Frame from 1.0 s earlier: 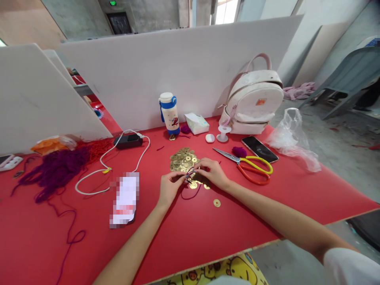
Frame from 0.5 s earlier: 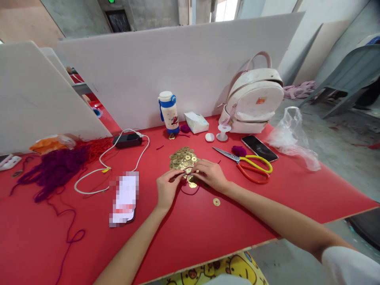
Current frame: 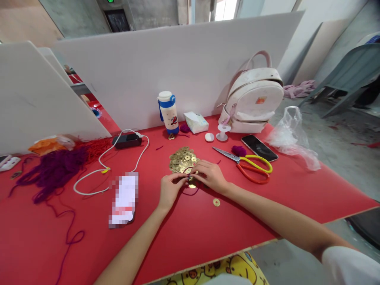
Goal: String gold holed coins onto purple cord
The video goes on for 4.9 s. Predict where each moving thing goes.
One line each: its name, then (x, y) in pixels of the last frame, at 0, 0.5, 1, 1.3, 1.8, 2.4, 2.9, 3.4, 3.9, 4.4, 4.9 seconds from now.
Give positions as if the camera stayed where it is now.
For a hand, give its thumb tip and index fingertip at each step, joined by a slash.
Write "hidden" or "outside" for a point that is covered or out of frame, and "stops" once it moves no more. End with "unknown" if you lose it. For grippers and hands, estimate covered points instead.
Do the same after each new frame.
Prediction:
right hand: (191, 175)/(191, 175) (193, 179)/(195, 173) (196, 172)/(193, 173) (196, 167)/(194, 167) (193, 172)/(192, 172) (191, 174)/(189, 174) (191, 173)/(191, 174) (194, 178)/(193, 179) (195, 183)/(194, 184) (196, 178)/(189, 178) (195, 184)/(191, 180)

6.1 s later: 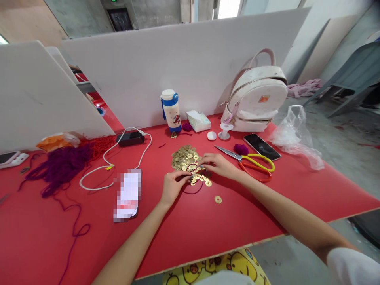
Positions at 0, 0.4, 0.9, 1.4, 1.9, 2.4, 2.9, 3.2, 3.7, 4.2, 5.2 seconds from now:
left hand: (190, 176)/(192, 175) (190, 175)/(190, 174) (191, 177)/(193, 176) (188, 175)/(191, 174) (193, 177)/(195, 179) (193, 178)/(196, 178) (191, 176)/(193, 176) (194, 177)/(194, 175) (193, 175)/(193, 174) (189, 172)/(189, 171) (184, 170)/(185, 168)
right hand: (201, 166)/(198, 168) (204, 171)/(204, 172) (195, 176)/(195, 176) (197, 169)/(197, 167) (194, 176)/(194, 176) (192, 176)/(196, 177) (193, 173)/(195, 174) (194, 171)/(196, 173) (194, 171)/(191, 170) (198, 165)/(198, 168) (203, 162)/(196, 160)

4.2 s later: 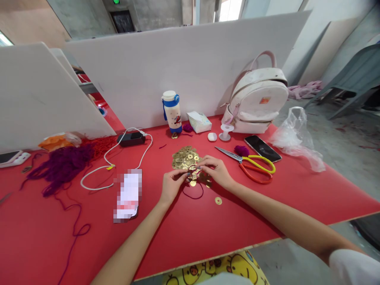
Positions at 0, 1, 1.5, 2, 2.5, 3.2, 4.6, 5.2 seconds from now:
left hand: (190, 173)/(190, 172) (184, 171)/(185, 169) (184, 171)/(185, 168) (183, 169)/(184, 167) (178, 166)/(176, 163) (187, 173)/(186, 165) (184, 171)/(185, 169) (183, 171)/(184, 167)
right hand: (198, 166)/(198, 169) (203, 163)/(196, 161) (207, 155)/(207, 156) (204, 162)/(204, 166) (202, 170)/(202, 169) (221, 145)/(222, 147) (222, 145)/(221, 147) (203, 161)/(199, 154)

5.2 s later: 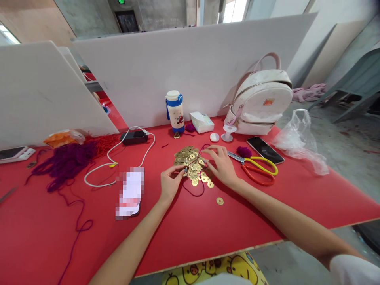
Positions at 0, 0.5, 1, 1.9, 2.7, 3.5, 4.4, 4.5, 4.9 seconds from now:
purple cord with strung gold coins: (189, 170) (189, 169) (186, 166) (189, 168) (196, 171) (199, 178) (197, 176) (197, 177) (195, 173)
left hand: (185, 170)/(186, 167) (185, 169)/(185, 167) (182, 167)/(182, 165) (185, 168)/(186, 166) (193, 174)/(191, 168) (201, 183)/(199, 180) (199, 179)/(197, 177) (199, 179)/(197, 177) (195, 176)/(189, 168)
right hand: (206, 160)/(201, 154) (199, 172)/(201, 180) (249, 126)/(242, 136) (209, 158)/(207, 154) (200, 165)/(202, 166) (201, 167)/(201, 169) (199, 172)/(195, 171) (199, 172)/(196, 172) (200, 167)/(199, 169)

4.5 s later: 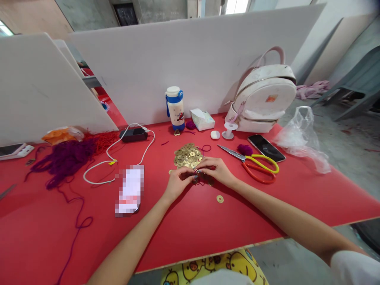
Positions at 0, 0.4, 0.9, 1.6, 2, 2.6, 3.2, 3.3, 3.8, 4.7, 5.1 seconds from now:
left hand: (199, 177)/(197, 175) (195, 173)/(189, 165) (195, 173)/(189, 165) (195, 173)/(192, 171) (196, 174)/(190, 170) (193, 173)/(187, 169) (196, 174)/(189, 169) stops

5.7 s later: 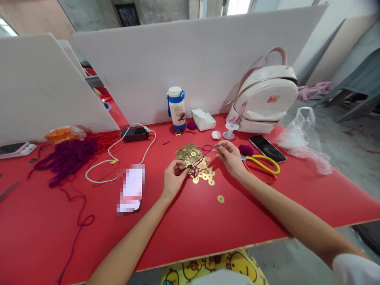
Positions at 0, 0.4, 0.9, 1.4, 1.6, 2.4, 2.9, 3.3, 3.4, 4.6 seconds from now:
purple cord with strung gold coins: (194, 169) (192, 166) (192, 166) (194, 170) (194, 167) (200, 171) (203, 171) (201, 171) (200, 171) (199, 168)
left hand: (189, 169)/(185, 166) (189, 169)/(185, 166) (189, 169)/(184, 166) (193, 170)/(187, 169) (191, 169)/(185, 167) (195, 173)/(199, 169) (200, 178)/(203, 183) (192, 169)/(200, 175) (193, 170)/(200, 174) (195, 171)/(198, 173)
right hand: (219, 146)/(219, 146) (234, 138)/(236, 141) (242, 137)/(237, 140) (198, 173)/(194, 170) (207, 159)/(209, 169) (211, 162)/(205, 168) (211, 160)/(205, 164) (212, 155)/(210, 165) stops

